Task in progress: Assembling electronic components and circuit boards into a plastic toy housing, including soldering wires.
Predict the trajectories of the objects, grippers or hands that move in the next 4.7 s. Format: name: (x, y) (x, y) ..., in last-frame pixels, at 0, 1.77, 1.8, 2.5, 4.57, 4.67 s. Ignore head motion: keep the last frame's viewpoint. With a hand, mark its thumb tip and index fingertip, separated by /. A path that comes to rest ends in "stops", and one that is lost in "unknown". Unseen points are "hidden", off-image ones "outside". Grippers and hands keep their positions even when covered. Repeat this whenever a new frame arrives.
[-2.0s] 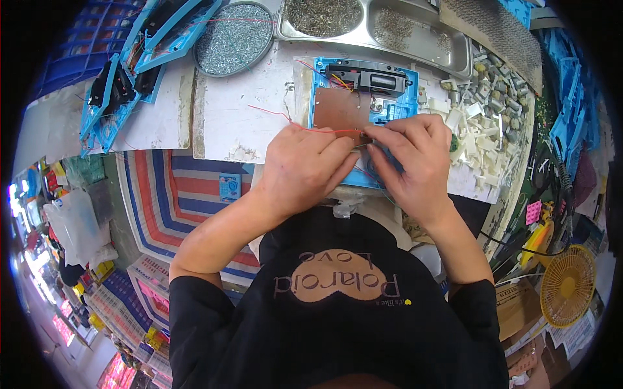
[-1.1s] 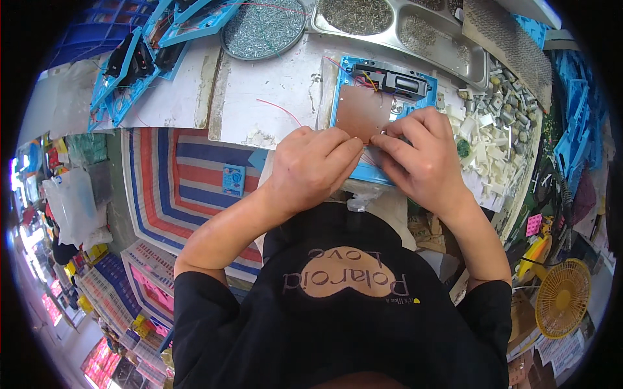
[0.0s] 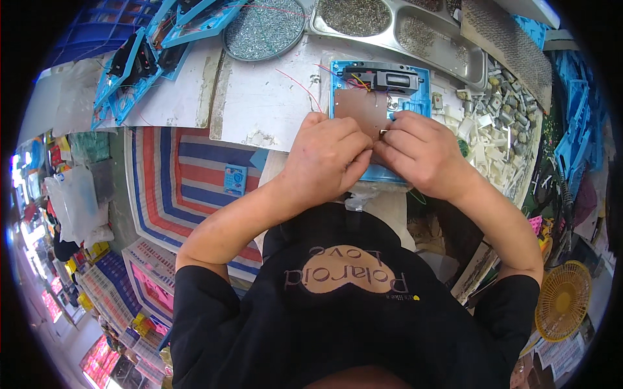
thin red wire: (317, 107) (401, 183) (401, 183) (355, 224) (349, 165) (350, 165)
left hand: (361, 155)/(364, 148) (361, 159)/(381, 141) (364, 165)/(386, 144) (359, 205)/(376, 200) (325, 184)/(328, 174) (325, 184)/(327, 176)
right hand: (391, 157)/(387, 146) (423, 236)/(432, 230) (422, 246)/(430, 240) (390, 174)/(387, 158) unknown

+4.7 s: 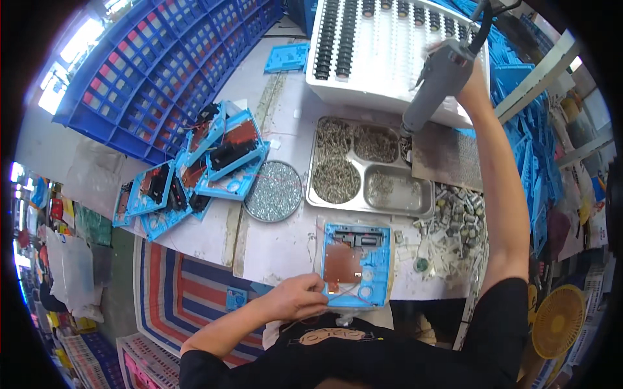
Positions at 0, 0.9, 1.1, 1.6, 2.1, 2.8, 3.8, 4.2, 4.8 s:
white plastic latch: hidden hidden hidden hidden (424, 250) (439, 254) (379, 300) (427, 291) (415, 284)
small metal coil spring: hidden hidden hidden hidden hidden hidden (367, 300) (408, 289) (398, 283)
left hand: (324, 309)/(325, 303) (320, 306)/(323, 297) (319, 308)/(323, 299) (320, 312)/(322, 300) (382, 198)/(376, 192) (410, 196)/(409, 192) (361, 300)/(364, 294) (376, 272)/(377, 265) (369, 269)/(370, 266)
right hand: (431, 62)/(430, 61) (505, 110)/(503, 102) (378, 287)/(375, 283) (376, 297)/(376, 286) (424, 256)/(427, 243) (433, 260)/(441, 248) (384, 308)/(387, 294) (421, 303)/(428, 284) (410, 293)/(418, 278)

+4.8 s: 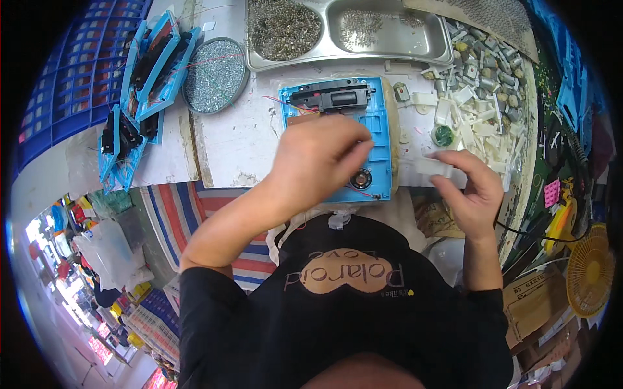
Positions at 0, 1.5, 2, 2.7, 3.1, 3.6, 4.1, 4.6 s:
white plastic latch: (434, 167) (367, 153) (369, 153) stops
small metal coil spring: (408, 163) (354, 153) (354, 153) hidden hidden hidden hidden hidden
small gray metal solenoid: hidden hidden hidden hidden (511, 104) (441, 173) (501, 151) (501, 150)
left hand: (361, 145)/(361, 139) (344, 141)/(342, 139) (345, 142)/(342, 140) (334, 166)/(336, 160) (339, 177)/(345, 162) (438, 183)/(417, 178) (466, 22)/(455, 13) (470, 14)/(463, 8)
right hand: (429, 180)/(438, 157) (395, 172)/(384, 153) (388, 166)/(385, 148) (485, 139)/(490, 124) (506, 107)/(511, 96) (443, 193)/(453, 167) (503, 169)/(506, 150) (495, 166)/(506, 130)

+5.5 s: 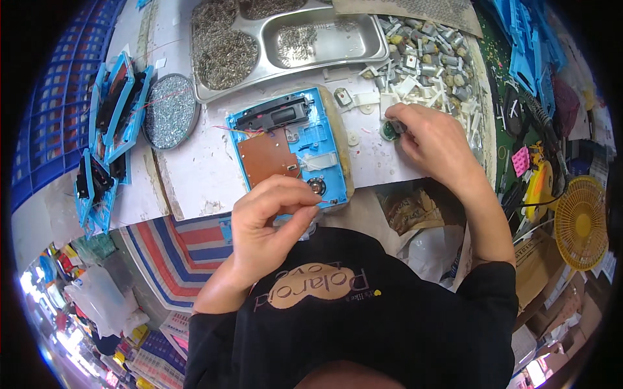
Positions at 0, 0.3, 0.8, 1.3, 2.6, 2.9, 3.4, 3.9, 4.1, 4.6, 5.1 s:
small gray metal solenoid: (397, 125) (370, 160) (341, 174) (326, 179) (322, 137) (323, 134) (320, 134) hidden hidden hidden hidden
thin yellow wire: (248, 132) (248, 132) (248, 132) (248, 132) (268, 146) (263, 148) (261, 146) (261, 146) (264, 143) (282, 152) (297, 135)
left hand: (311, 210)/(315, 199) (333, 198)/(328, 180) (332, 197)/(325, 182) (312, 188)/(306, 184) (270, 168)/(265, 161) (263, 166)/(257, 162) (267, 163)/(260, 158) (271, 162)/(260, 155) (278, 166)/(271, 159) (280, 162)/(276, 147) (294, 144)/(296, 132)
right hand: (408, 131)/(391, 110) (373, 180)/(363, 137) (346, 193)/(331, 153) (341, 189)/(332, 173) (332, 144)/(326, 125) (334, 140)/(328, 122) (333, 139)/(328, 123) (295, 143)/(276, 118) (297, 154)/(274, 140) (302, 152)/(286, 137) (313, 141)/(311, 130)

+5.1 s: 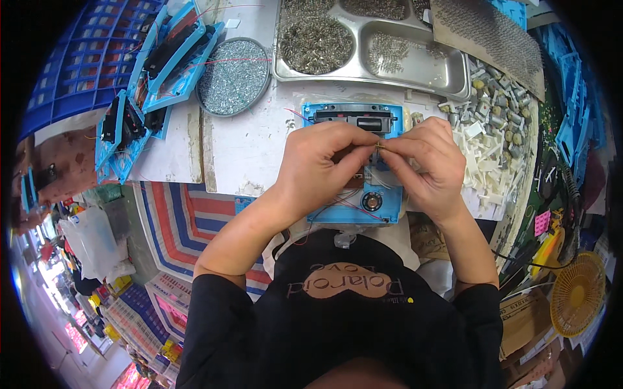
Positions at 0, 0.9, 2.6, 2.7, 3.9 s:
black-handled soldering iron: hidden (565, 264) (450, 214) (450, 214) (450, 202)
left hand: (364, 153)/(370, 142) (370, 153)/(370, 149) (371, 160)/(378, 153) (371, 159)/(377, 153) (369, 155)/(385, 144)
right hand: (384, 156)/(389, 146) (577, 266)/(574, 255) (442, 225)/(451, 209) (443, 225)/(453, 209) (444, 214)/(455, 196)

